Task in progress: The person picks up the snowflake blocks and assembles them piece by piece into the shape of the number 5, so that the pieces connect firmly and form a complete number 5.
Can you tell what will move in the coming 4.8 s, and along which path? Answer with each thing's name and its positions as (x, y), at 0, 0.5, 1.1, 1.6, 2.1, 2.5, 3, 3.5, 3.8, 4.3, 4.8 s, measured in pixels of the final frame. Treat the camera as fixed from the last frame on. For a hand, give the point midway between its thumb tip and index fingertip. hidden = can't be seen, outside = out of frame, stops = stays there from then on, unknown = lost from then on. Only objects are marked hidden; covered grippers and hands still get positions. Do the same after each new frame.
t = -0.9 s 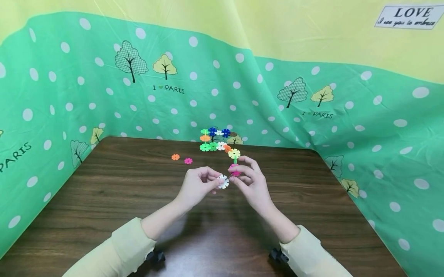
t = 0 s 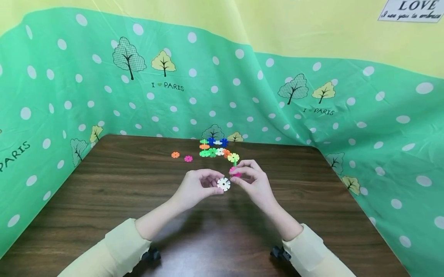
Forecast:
multicolored snowflake block assembly: (219, 152) (215, 170) stops
pink snowflake block: (188, 158) (188, 158) (188, 158) (188, 158) (188, 158) (188, 159) (188, 161) (183, 165) (183, 166) stops
left hand: (231, 185) (228, 197) (226, 198) (225, 195) (206, 175) (196, 162) (195, 163) (190, 165) (188, 168) stops
right hand: (238, 177) (233, 189) (230, 194) (228, 197) stops

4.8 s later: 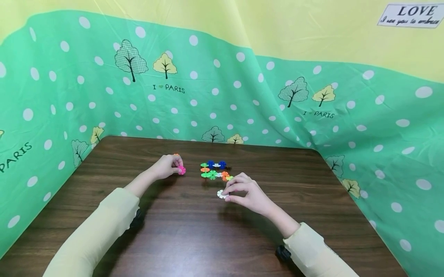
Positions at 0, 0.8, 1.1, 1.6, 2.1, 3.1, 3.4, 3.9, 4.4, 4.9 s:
pink snowflake block: (182, 170) (208, 187) (211, 189) (213, 190) (214, 190) (219, 188) stops
left hand: (187, 170) (213, 189) (216, 191) (221, 193) (222, 192) (226, 189) (225, 190) (225, 191) (209, 175) (190, 158)
right hand: (231, 199) (230, 197) (230, 196) (231, 197) (231, 197) (233, 194) (231, 190) (225, 189) stops

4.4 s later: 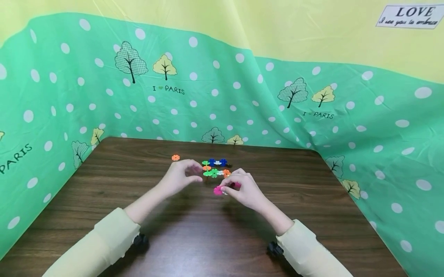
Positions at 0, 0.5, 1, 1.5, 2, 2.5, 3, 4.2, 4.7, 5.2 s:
orange snowflake block: (176, 158) (176, 158) (175, 158) (174, 164) (181, 163) (194, 172) (200, 185) (206, 190) (207, 191) (209, 194)
left hand: (209, 176) (190, 159) (183, 160) (183, 166) (190, 164) (204, 172) (210, 187) (215, 193) (217, 194) (215, 196)

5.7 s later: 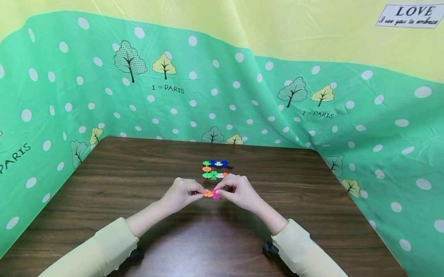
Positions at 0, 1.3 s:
pink snowflake block: (216, 195) (213, 203)
orange snowflake block: (207, 193) (206, 203)
left hand: (212, 195) (212, 206)
right hand: (221, 194) (219, 205)

